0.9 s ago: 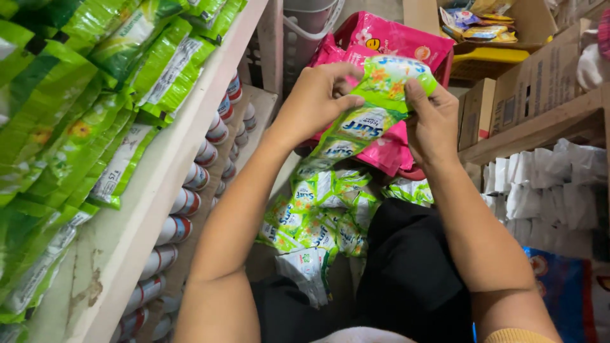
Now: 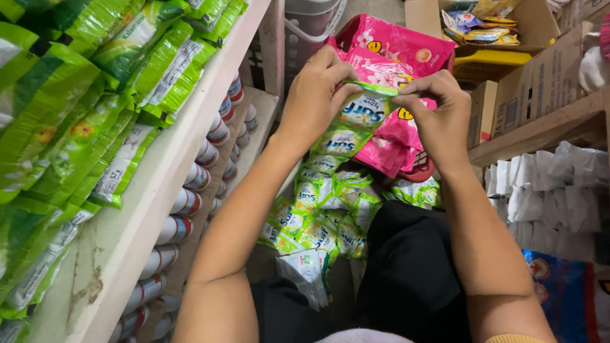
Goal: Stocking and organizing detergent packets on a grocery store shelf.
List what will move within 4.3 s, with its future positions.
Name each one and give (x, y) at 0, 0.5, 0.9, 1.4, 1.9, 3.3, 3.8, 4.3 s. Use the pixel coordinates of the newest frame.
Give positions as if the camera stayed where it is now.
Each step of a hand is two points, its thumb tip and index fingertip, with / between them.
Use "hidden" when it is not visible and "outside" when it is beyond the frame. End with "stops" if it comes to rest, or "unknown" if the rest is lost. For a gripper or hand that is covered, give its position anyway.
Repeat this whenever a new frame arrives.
strip of green Surf detergent sachets: (355, 119) (375, 125) (396, 127) (350, 88) (359, 111) (385, 117) (382, 122) (351, 93)
left hand: (357, 90)/(352, 77) (386, 103)/(378, 87) (399, 146)/(397, 116) (366, 71)/(357, 54) (337, 70)/(331, 60) (379, 114)/(380, 99) (385, 125)/(385, 111) (344, 78)/(350, 74)
right hand: (399, 100)/(404, 93) (404, 99)/(407, 91) (431, 92)/(443, 82) (349, 175)/(333, 152) (405, 152)/(396, 138) (402, 92)/(398, 85) (395, 95)/(392, 96) (364, 147)/(354, 131)

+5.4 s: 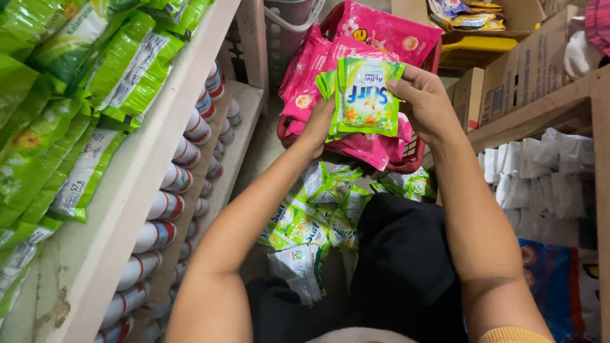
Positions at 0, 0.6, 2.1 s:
strip of green Surf detergent sachets: (365, 97) (352, 96) (346, 76)
left hand: (335, 92)/(349, 88) (334, 82)/(363, 97) (347, 81)/(320, 66)
right hand: (388, 82)/(380, 71) (384, 67)/(375, 68) (371, 73)/(347, 69)

